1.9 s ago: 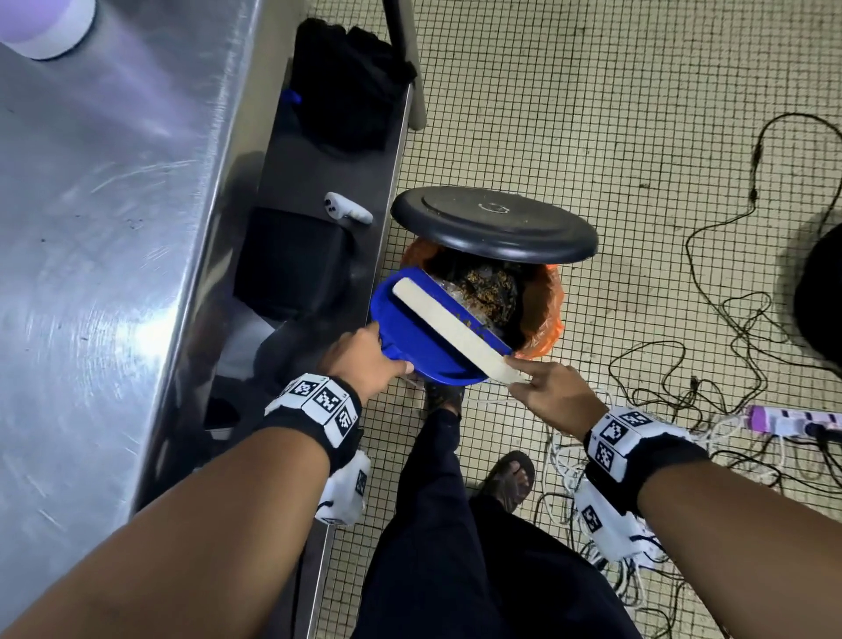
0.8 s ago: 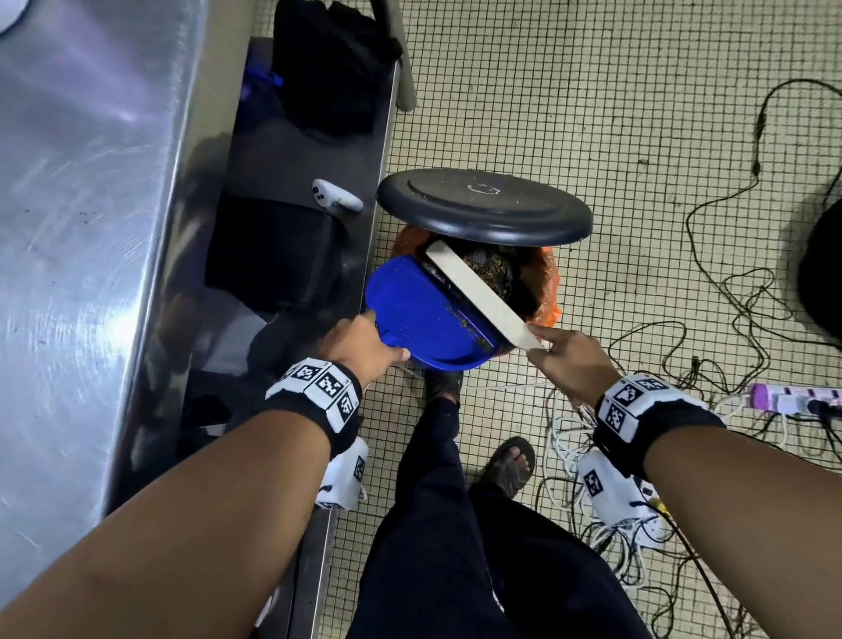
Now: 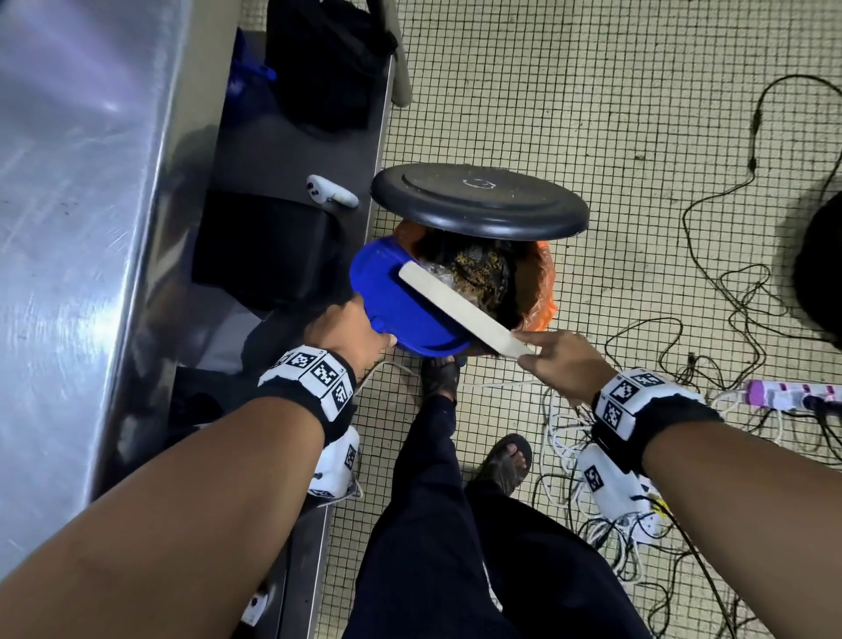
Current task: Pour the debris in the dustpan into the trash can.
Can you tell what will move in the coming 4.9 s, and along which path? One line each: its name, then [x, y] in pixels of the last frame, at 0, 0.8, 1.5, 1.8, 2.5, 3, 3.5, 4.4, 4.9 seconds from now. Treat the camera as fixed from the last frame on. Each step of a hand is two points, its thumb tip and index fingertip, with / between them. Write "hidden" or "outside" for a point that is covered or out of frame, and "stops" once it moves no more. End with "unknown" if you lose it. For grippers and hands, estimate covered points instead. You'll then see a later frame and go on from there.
blue dustpan: [403, 303] [398, 301] [410, 299] [411, 301] [411, 303] [418, 317] [420, 314] [432, 318] [432, 316]
cream hand brush with black bristles: [464, 311] [500, 326] [501, 330] [519, 333] [514, 341] [481, 328] [502, 319] [468, 312] [453, 303]
left hand: [390, 335]/[370, 314] [383, 333]/[361, 310] [389, 332]/[371, 305] [389, 334]/[372, 306] [389, 339]/[370, 306] [400, 348]/[385, 313] [399, 347]/[381, 316] [417, 346]/[398, 323] [418, 344]/[399, 323]
right hand: [520, 354]/[511, 331] [557, 364]/[548, 341] [568, 364]/[557, 345] [574, 360]/[567, 340] [578, 371]/[569, 356] [551, 364]/[535, 349] [556, 364]/[542, 348] [510, 361]/[507, 338] [499, 350]/[497, 327]

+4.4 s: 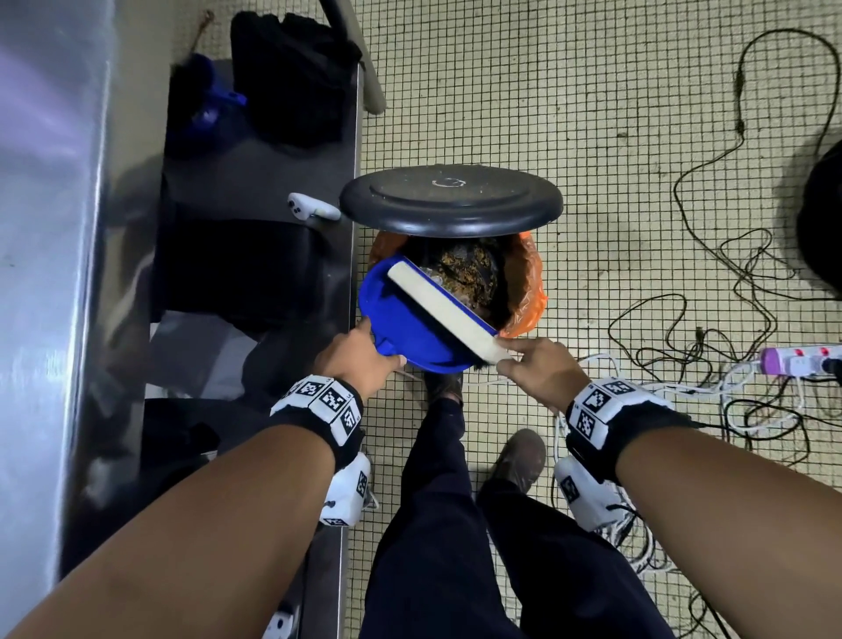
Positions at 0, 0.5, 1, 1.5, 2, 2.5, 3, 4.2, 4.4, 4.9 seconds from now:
blue dustpan: [414, 324] [414, 322] [412, 321] [418, 320] [421, 314] [413, 315] [408, 316] [412, 328] [424, 327] [452, 340]
cream hand brush with black bristles: [450, 314] [433, 306] [445, 289] [478, 290] [483, 292] [490, 299] [488, 302] [523, 302] [566, 293] [670, 285]
left hand: [402, 354]/[381, 333] [403, 351]/[382, 332] [398, 355]/[377, 331] [399, 354]/[382, 333] [404, 349]/[389, 330] [391, 350]/[376, 330] [388, 350]/[372, 324] [387, 365]/[371, 336] [398, 362]/[375, 330] [409, 402]/[365, 347]
right hand: [497, 359]/[494, 336] [485, 349]/[482, 325] [483, 334]/[483, 312] [504, 338]/[507, 317] [506, 339]/[509, 317] [517, 349]/[521, 329] [509, 356]/[512, 339] [547, 347]/[549, 337] [592, 339]/[591, 327] [715, 346]/[710, 319]

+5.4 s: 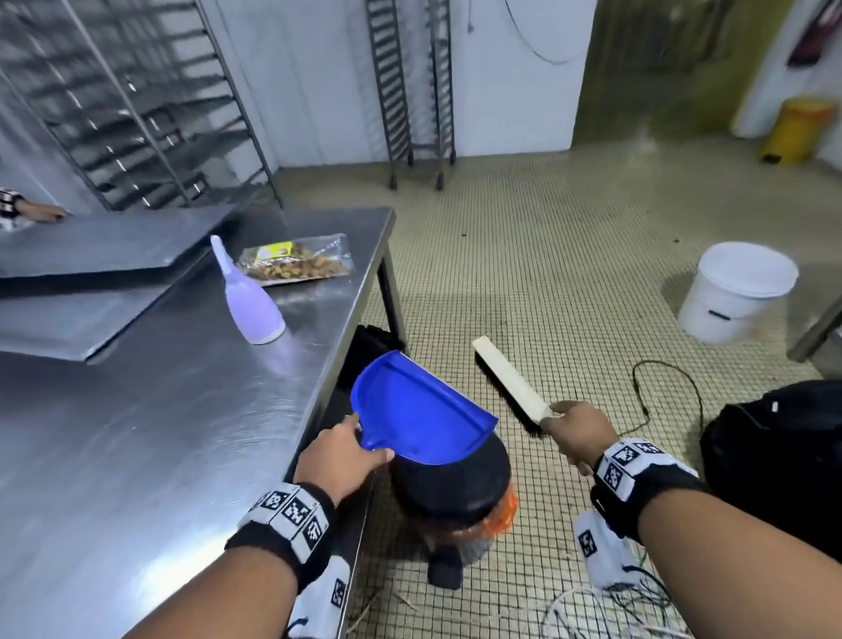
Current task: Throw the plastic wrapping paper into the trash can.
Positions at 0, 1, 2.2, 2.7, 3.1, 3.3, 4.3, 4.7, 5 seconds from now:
blue dustpan: [417, 411] [171, 441] [110, 497] [118, 487] [113, 478] [106, 479] stops
cream hand brush with black bristles: [513, 383] [225, 366] [214, 365] [209, 366] [189, 361] stops
left hand: [392, 447]/[370, 421] [89, 529]/[48, 525] [134, 472]/[109, 505] [142, 448]/[109, 502] [58, 473]/[25, 504] outside unknown
right hand: [544, 422]/[550, 416] [259, 411]/[264, 390] [250, 379]/[245, 364] [249, 383]/[243, 369] [161, 390]/[153, 376] [78, 432]/[66, 414] outside outside outside

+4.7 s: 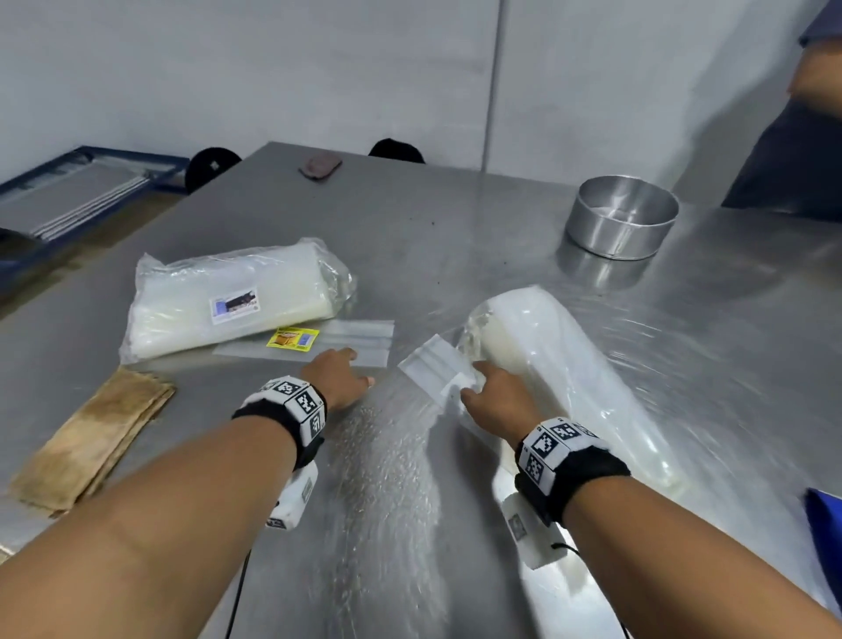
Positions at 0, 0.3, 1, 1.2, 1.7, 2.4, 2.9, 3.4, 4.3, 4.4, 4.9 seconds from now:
clear plastic wrapper with yellow label: [309, 341] [309, 346] [343, 353] [347, 353] [336, 348] [490, 330] outside hidden hidden hidden hidden
clear plastic wrapper with white label: [450, 378] [442, 373] [430, 368] [431, 370] [422, 371] [634, 421] hidden hidden hidden hidden hidden
left hand: [371, 379]/[351, 355] [362, 370]/[342, 346] [350, 360]/[345, 324] [349, 358]/[347, 329] [337, 334]/[338, 335] [501, 299]/[507, 313] outside unknown
right hand: [463, 387]/[474, 363] [449, 387]/[462, 361] [432, 387]/[445, 357] [434, 388]/[445, 362] [430, 370]/[436, 346] [650, 386]/[677, 352] unknown

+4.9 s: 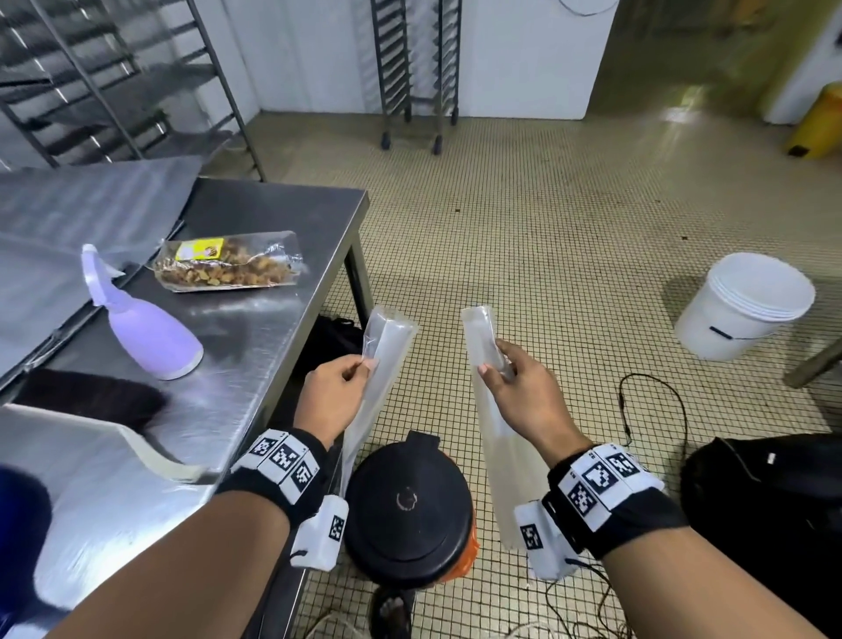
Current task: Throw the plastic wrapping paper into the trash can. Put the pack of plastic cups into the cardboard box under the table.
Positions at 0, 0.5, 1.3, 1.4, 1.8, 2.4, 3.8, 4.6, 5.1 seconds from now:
clear plastic wrapper with yellow label: [374, 382] [364, 381] [359, 387] [358, 392] [358, 454] [383, 503] hidden hidden hidden
clear plastic wrapper with white label: [500, 424] [483, 421] [463, 427] [460, 432] [438, 481] [411, 505] hidden hidden hidden
left hand: [367, 362]/[375, 370] [358, 360]/[365, 365] [350, 370]/[358, 370] [350, 373]/[357, 373] [348, 431]/[355, 435] [371, 501]/[378, 497] [202, 447]/[192, 424] unknown
right hand: [483, 363]/[496, 337] [464, 361]/[476, 338] [445, 370]/[457, 346] [443, 374]/[455, 350] [425, 436]/[428, 430] [415, 502]/[417, 494] [257, 426]/[257, 387] outside outside

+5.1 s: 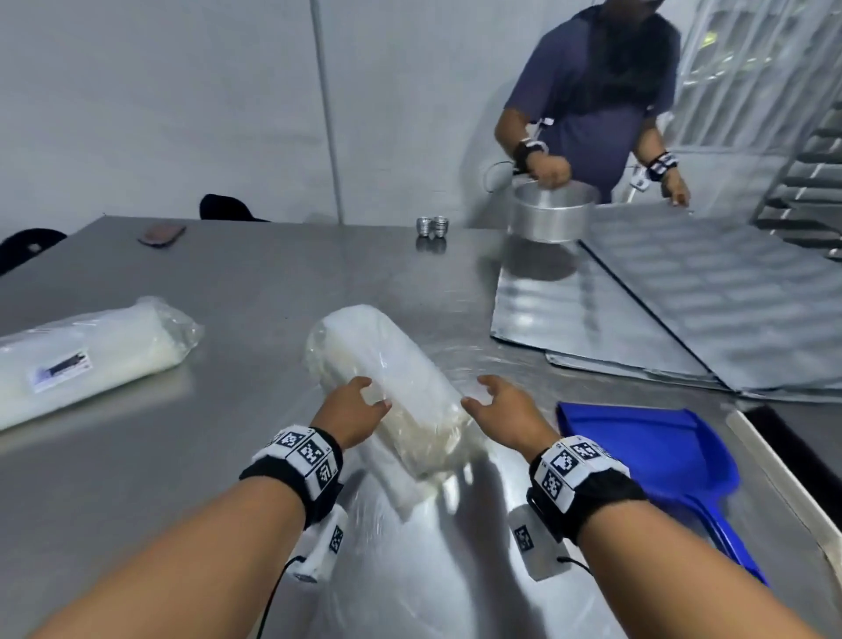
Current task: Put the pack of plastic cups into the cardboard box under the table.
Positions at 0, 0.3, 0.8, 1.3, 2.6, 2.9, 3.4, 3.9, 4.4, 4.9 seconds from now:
white plastic-wrapped pack: [392, 389] [389, 398] [387, 408] [385, 417] [390, 339] [389, 338] [391, 349] stops
left hand: [387, 397]/[366, 376] [372, 373]/[339, 366] [389, 357]/[348, 368] [379, 360]/[348, 369] [348, 232]/[347, 223] [335, 202]/[338, 211] [341, 235]/[336, 243] [369, 225]/[370, 221] [366, 240]/[367, 232] [341, 226]/[341, 223]
right hand: [463, 395]/[477, 374] [433, 372]/[448, 358] [409, 365]/[423, 364] [397, 367]/[413, 366] [396, 229]/[414, 240] [410, 222]/[417, 226] [419, 232]/[429, 245] [415, 240]/[430, 253] [360, 271]/[370, 223] [381, 265]/[390, 237]

